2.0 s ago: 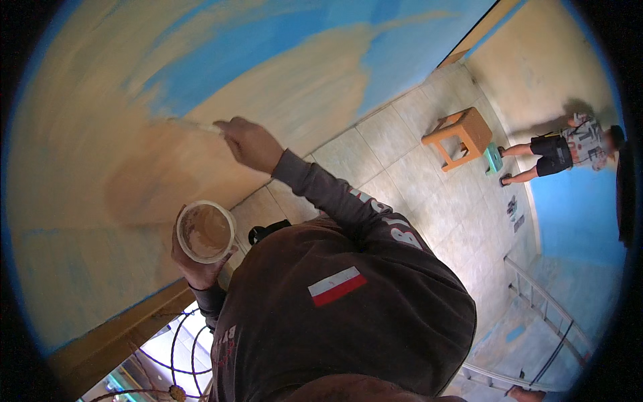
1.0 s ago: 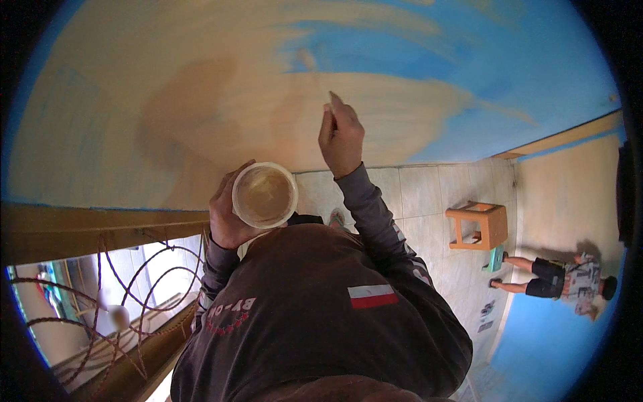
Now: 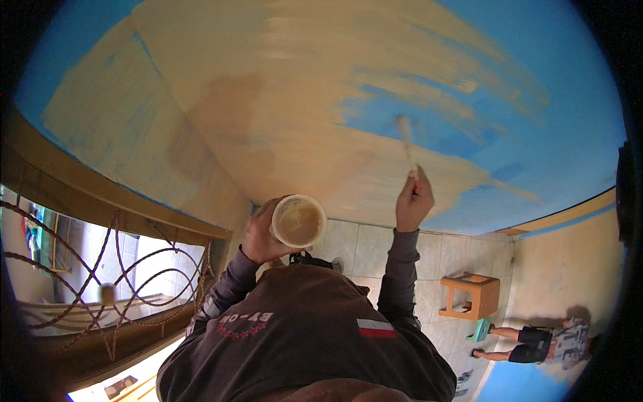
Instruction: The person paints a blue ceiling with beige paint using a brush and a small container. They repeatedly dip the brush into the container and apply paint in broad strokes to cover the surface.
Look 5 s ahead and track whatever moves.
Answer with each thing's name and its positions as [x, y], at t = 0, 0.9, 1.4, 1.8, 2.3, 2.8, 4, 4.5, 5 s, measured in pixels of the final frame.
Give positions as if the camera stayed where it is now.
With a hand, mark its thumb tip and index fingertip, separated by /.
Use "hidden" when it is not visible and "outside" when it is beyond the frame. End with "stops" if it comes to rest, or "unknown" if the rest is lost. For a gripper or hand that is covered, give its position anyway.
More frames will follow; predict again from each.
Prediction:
paintbrush with orange-tipped handle: [410, 153] [356, 197] [334, 203] [353, 199] [377, 201] [418, 173] [522, 102] [549, 125] [549, 126]
small plastic paint container: [298, 221] [321, 201] [325, 213] [329, 209] [335, 203] [374, 161] [425, 101] [403, 116] [381, 133]
left hand: [308, 245]/[293, 201] [329, 221]/[317, 184] [332, 232]/[323, 191] [333, 230]/[323, 189] [341, 225]/[333, 185] [385, 189]/[372, 147] [443, 124]/[421, 89] [415, 140]/[398, 102] [390, 162]/[374, 120]
right hand: [413, 174]/[416, 168] [366, 192]/[365, 190] [333, 206]/[336, 200] [365, 193]/[365, 191] [400, 192]/[394, 193] [450, 183]/[445, 179] [534, 122]/[530, 112] [559, 149]/[557, 139] [561, 151]/[556, 144]

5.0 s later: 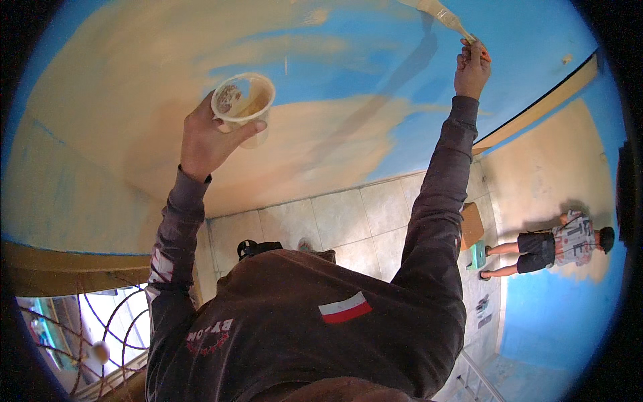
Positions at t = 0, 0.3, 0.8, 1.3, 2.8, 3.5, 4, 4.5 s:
paintbrush with orange-tipped handle: [454, 23] [462, 30] [474, 36] [484, 40] [407, 78] [339, 94] [263, 79] [296, 68]
small plastic paint container: [243, 102] [251, 111] [285, 121] [291, 131] [226, 175] [221, 179] [210, 183] [217, 172]
left hand: [262, 125]/[235, 92] [268, 136]/[242, 99] [306, 146]/[275, 105] [313, 158]/[283, 115] [248, 200]/[219, 158] [241, 205]/[212, 163] [234, 206]/[200, 165] [237, 197]/[207, 155]
right hand: [479, 44]/[470, 39] [485, 47]/[477, 43] [493, 50]/[487, 45] [499, 55]/[494, 50] [426, 89]/[421, 85] [361, 105]/[357, 100] [280, 89]/[277, 81] [313, 76]/[312, 72]

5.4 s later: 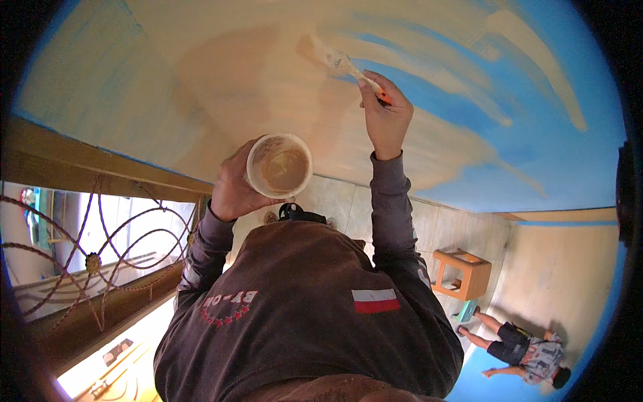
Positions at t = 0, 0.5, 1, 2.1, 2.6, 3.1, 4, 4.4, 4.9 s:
paintbrush with orange-tipped handle: [352, 69] [465, 96] [366, 28] [365, 37] [450, 76] [434, 52] [474, 77] [387, 61] [466, 95]
small plastic paint container: [278, 166] [290, 151] [268, 142] [262, 160] [266, 158] [256, 156] [255, 160] [266, 163] [271, 165]
left hand: [292, 199]/[274, 142] [302, 185]/[278, 128] [285, 173]/[254, 118] [278, 193]/[250, 136] [283, 191]/[256, 134] [277, 190]/[238, 136] [277, 190]/[243, 138] [284, 191]/[256, 138] [288, 192]/[269, 141]
right hand: [363, 85]/[367, 75] [473, 109]/[475, 106] [381, 42]/[385, 37] [381, 52]/[388, 46] [460, 96]/[463, 93] [446, 70]/[445, 63] [484, 103]/[487, 97] [401, 79]/[406, 71] [475, 114]/[479, 110]

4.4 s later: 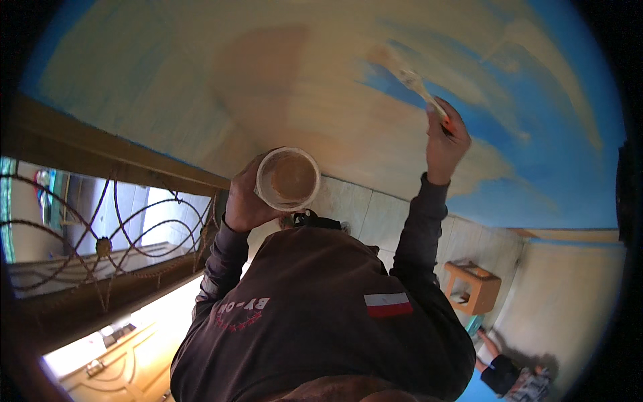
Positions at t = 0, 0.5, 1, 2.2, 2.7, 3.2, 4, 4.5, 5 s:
paintbrush with orange-tipped handle: [419, 88] [493, 130] [516, 166] [457, 127] [430, 105] [526, 179] [582, 135] [599, 179] [586, 126]
small plastic paint container: [287, 179] [292, 183] [314, 188] [324, 199] [294, 196] [311, 194] [306, 187] [330, 192] [351, 196]
left hand: [301, 209]/[280, 153] [305, 211]/[292, 159] [324, 219]/[318, 165] [329, 233]/[321, 173] [307, 225]/[293, 171] [317, 227]/[311, 170] [315, 219]/[308, 164] [334, 221]/[334, 170] [352, 227]/[355, 172]
right hand: [431, 109]/[437, 101] [499, 151]/[504, 147] [516, 188]/[520, 184] [465, 151]/[470, 142] [442, 122]/[448, 115] [526, 198]/[530, 194] [586, 162]/[586, 157] [597, 199]/[599, 194] [589, 142]/[589, 129]

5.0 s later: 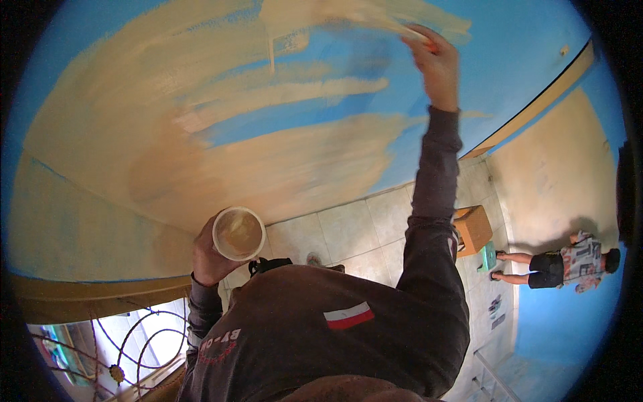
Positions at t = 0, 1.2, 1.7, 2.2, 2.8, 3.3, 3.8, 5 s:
paintbrush with orange-tipped handle: [397, 29] [492, 77] [361, 74] [271, 99] [422, 81] [274, 73] [413, 63] [312, 73]
small plastic paint container: [238, 233] [239, 235] [226, 242] [209, 249] [211, 247] [213, 245] [209, 249] hidden
left hand: [256, 256]/[229, 215] [256, 258]/[227, 214] [245, 266]/[215, 222] [228, 272]/[199, 230] [231, 271]/[202, 227] [232, 265]/[205, 226] [227, 268]/[200, 231] unknown
right hand: [408, 39]/[406, 28] [494, 89]/[495, 86] [358, 98]/[365, 82] [291, 111]/[289, 99] [440, 96]/[438, 90] [303, 78]/[298, 70] [436, 74]/[432, 71] [338, 82]/[337, 75]

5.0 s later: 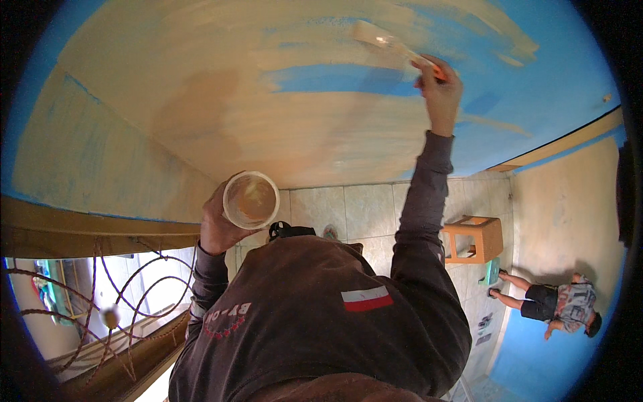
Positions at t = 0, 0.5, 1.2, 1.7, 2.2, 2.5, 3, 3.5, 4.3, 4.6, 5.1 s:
paintbrush with orange-tipped handle: [400, 48] [471, 85] [285, 66] [429, 83] [318, 102] [349, 89] [433, 118] [392, 89] [437, 112] [375, 111] [358, 90]
small plastic paint container: hidden hidden [246, 207] [252, 205] [263, 202] [259, 204] [251, 206] [256, 206] [254, 205] [248, 207] [243, 207]
right hand: [423, 64]/[421, 57] [481, 108]/[481, 100] [303, 74]/[298, 61] [448, 101]/[450, 97] [339, 115]/[338, 105] [370, 103]/[372, 93] [439, 131]/[437, 122] [407, 103]/[409, 93] [435, 128]/[439, 125] [372, 129]/[379, 122] [374, 105]/[376, 98]

